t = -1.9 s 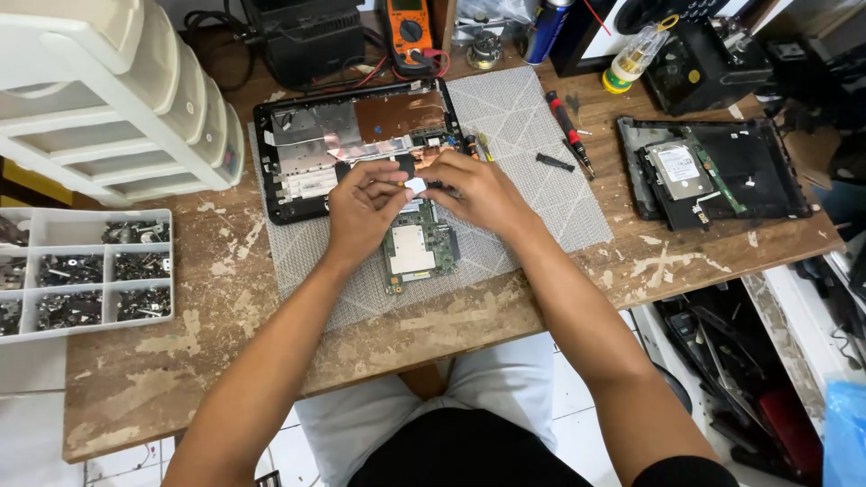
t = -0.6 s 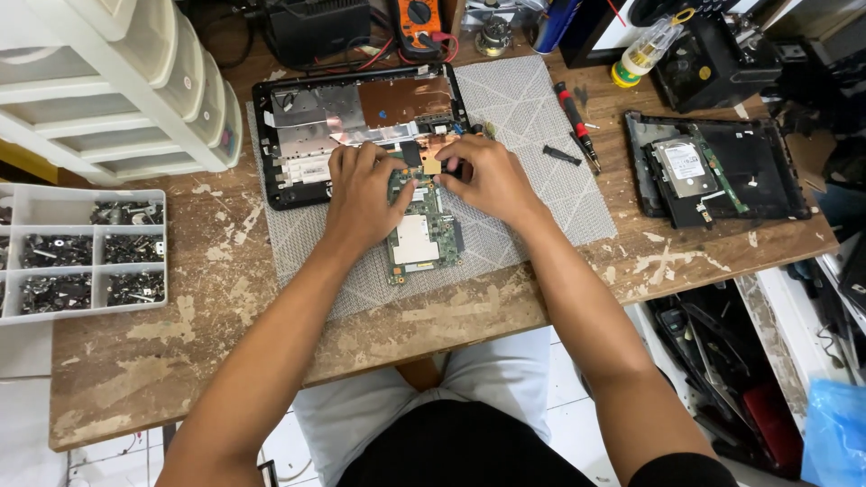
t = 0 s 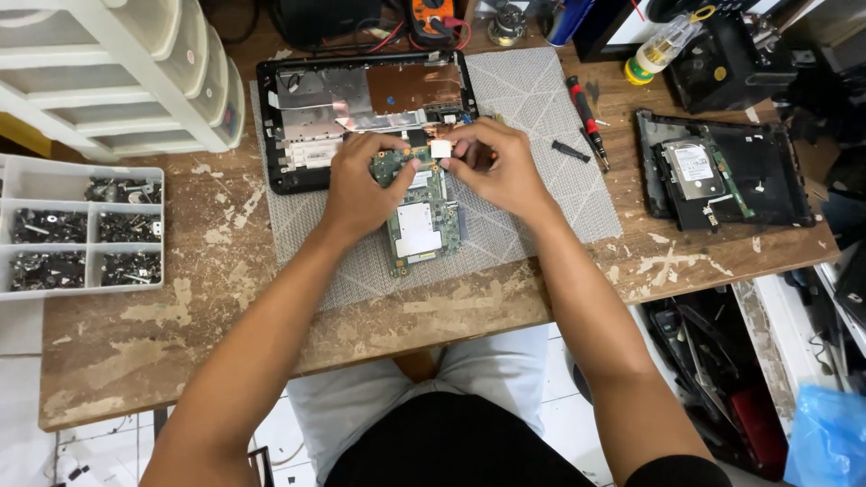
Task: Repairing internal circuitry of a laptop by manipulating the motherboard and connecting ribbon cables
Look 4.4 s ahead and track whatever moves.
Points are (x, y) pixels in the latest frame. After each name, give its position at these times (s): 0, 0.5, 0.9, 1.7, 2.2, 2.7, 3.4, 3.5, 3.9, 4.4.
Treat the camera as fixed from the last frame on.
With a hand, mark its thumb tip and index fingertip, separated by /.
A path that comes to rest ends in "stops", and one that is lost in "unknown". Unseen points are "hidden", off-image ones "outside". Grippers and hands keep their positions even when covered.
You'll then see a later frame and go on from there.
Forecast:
left hand: (414, 163)/(409, 153) (421, 164)/(419, 151) (428, 172)/(417, 151) (430, 174)/(420, 150) (431, 174)/(419, 151) (431, 176)/(418, 152) (426, 171)/(417, 153) stops

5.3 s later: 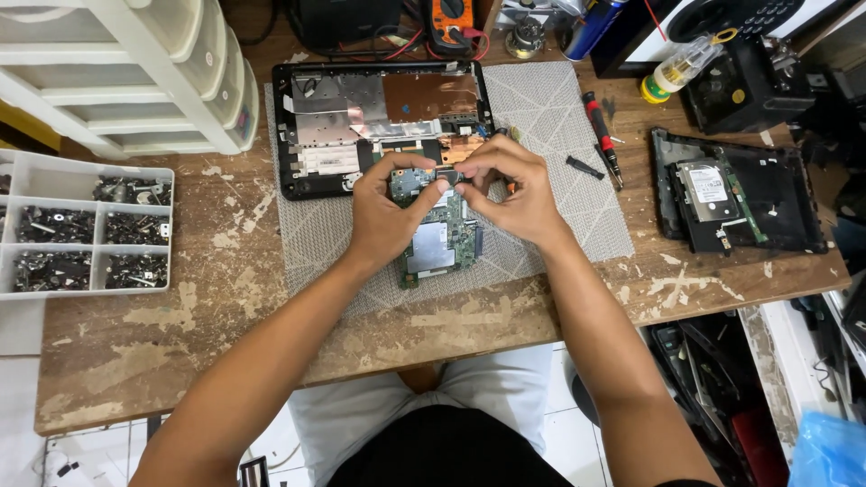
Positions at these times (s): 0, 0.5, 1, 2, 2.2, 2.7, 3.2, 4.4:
left hand: (443, 184)/(432, 168) (443, 183)/(431, 165) (445, 185)/(431, 167) (431, 171)/(421, 159) (434, 173)/(425, 162) (417, 176)/(429, 158) (440, 187)/(433, 162) (437, 171)/(436, 176)
right hand: (457, 184)/(456, 169) (458, 185)/(455, 174) (458, 186)/(452, 177) (444, 174)/(437, 156) (447, 177)/(441, 161) (453, 183)/(448, 168) (451, 183)/(445, 169) (459, 177)/(457, 178)

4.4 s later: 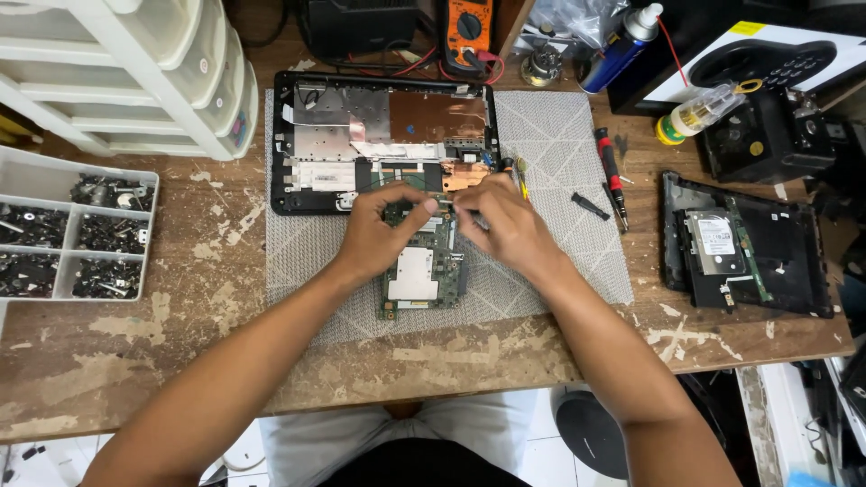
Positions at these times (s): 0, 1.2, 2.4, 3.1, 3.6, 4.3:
left hand: (434, 203)/(433, 207) (429, 211)/(431, 185) stops

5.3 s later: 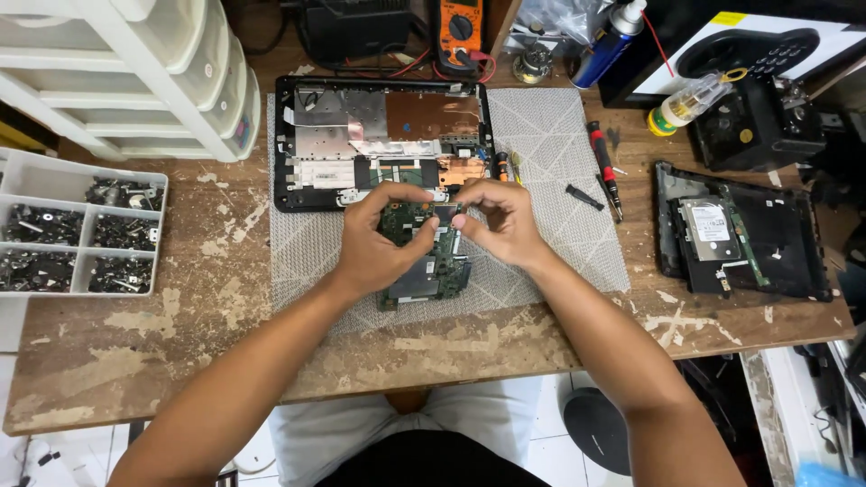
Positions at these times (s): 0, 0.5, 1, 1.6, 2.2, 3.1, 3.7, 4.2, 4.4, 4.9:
yellow utility knife: (518, 176) (518, 176) (518, 176) (518, 176) (518, 176) (518, 176) (518, 176) (518, 176) (530, 231) (544, 209)
left hand: (433, 216)/(431, 198) (434, 216)/(432, 194) (430, 210)/(429, 194) (427, 205)/(427, 192) (430, 195)/(430, 199) (430, 204)/(422, 193) (433, 210)/(416, 185) (424, 207)/(419, 188) (427, 210)/(424, 189) (423, 204)/(419, 178)
right hand: (456, 220)/(450, 212) (449, 214)/(450, 214) (449, 210)/(451, 209) (444, 210)/(448, 209) (446, 204)/(447, 215) (445, 208)/(445, 209) (444, 213)/(445, 210) (510, 195)/(522, 194) (516, 200)/(523, 193) (530, 189)/(528, 163)

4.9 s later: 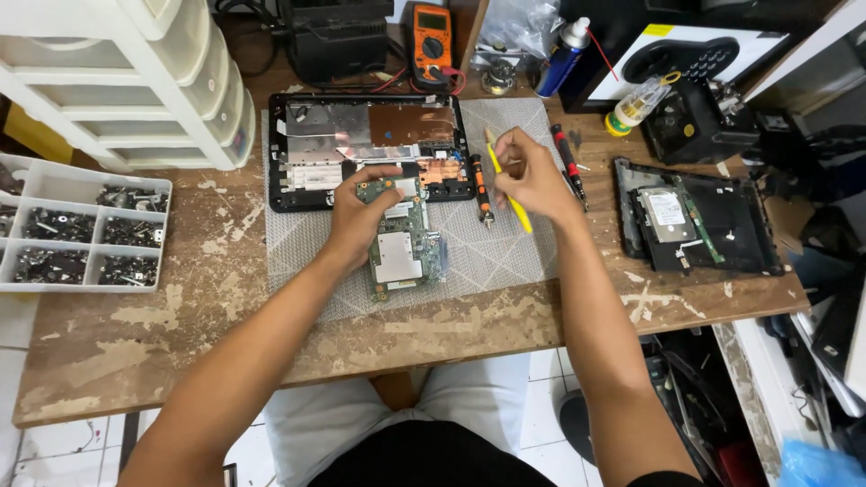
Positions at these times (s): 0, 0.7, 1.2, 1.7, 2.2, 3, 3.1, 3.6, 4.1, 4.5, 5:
yellow utility knife: (510, 193) (440, 196) (432, 190) (437, 197) (446, 184) (445, 196) (443, 195) (429, 190) (437, 197) (441, 200) (430, 208)
left hand: (404, 195)/(400, 172) (398, 186)/(398, 177) (406, 190)/(407, 184) (406, 189)/(410, 182) (417, 195)/(417, 190) (414, 212)/(414, 172) (414, 212)/(414, 171) (409, 217)/(407, 161) (406, 213)/(402, 153) (393, 210)/(397, 151) (388, 176)/(412, 169)
right hand: (501, 182)/(497, 159) (437, 199)/(437, 199) (440, 190)/(441, 189) (444, 195)/(445, 195) (451, 182)/(453, 182) (448, 197)/(446, 198) (446, 197)/(441, 198) (430, 186)/(423, 185) (434, 192)/(431, 190) (433, 197)/(434, 194) (418, 208)/(421, 213)

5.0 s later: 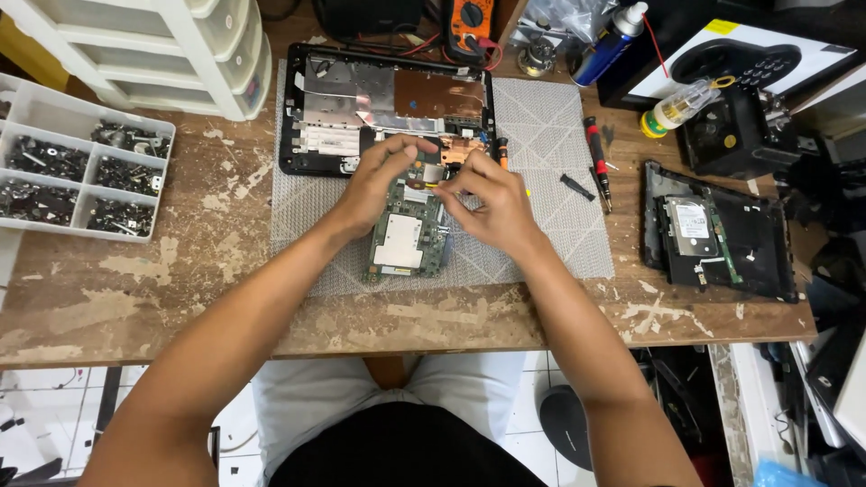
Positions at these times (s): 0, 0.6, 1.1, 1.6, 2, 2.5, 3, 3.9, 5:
green laptop motherboard: (409, 222) (412, 218) (413, 216) (413, 219) (411, 215) (411, 216) (410, 217) (411, 219) (409, 197)
yellow utility knife: (468, 192) (483, 184) (476, 183) (493, 172) (490, 177) (475, 197) (472, 213) (489, 190) (485, 184)
left hand: (415, 149)/(440, 144) (416, 159)/(431, 156) (416, 160)/(425, 151) (434, 171)/(426, 156) (433, 174)/(417, 147) (428, 178)/(419, 151) (426, 178)/(420, 152) (418, 179)/(420, 163) (439, 169)/(419, 127)
right hand: (441, 188)/(443, 193) (457, 185)/(460, 185) (457, 181)/(458, 180) (471, 164)/(474, 165) (472, 171)/(473, 171) (456, 198)/(456, 199) (453, 216)/(454, 216) (473, 195)/(478, 191) (469, 185)/(472, 188)

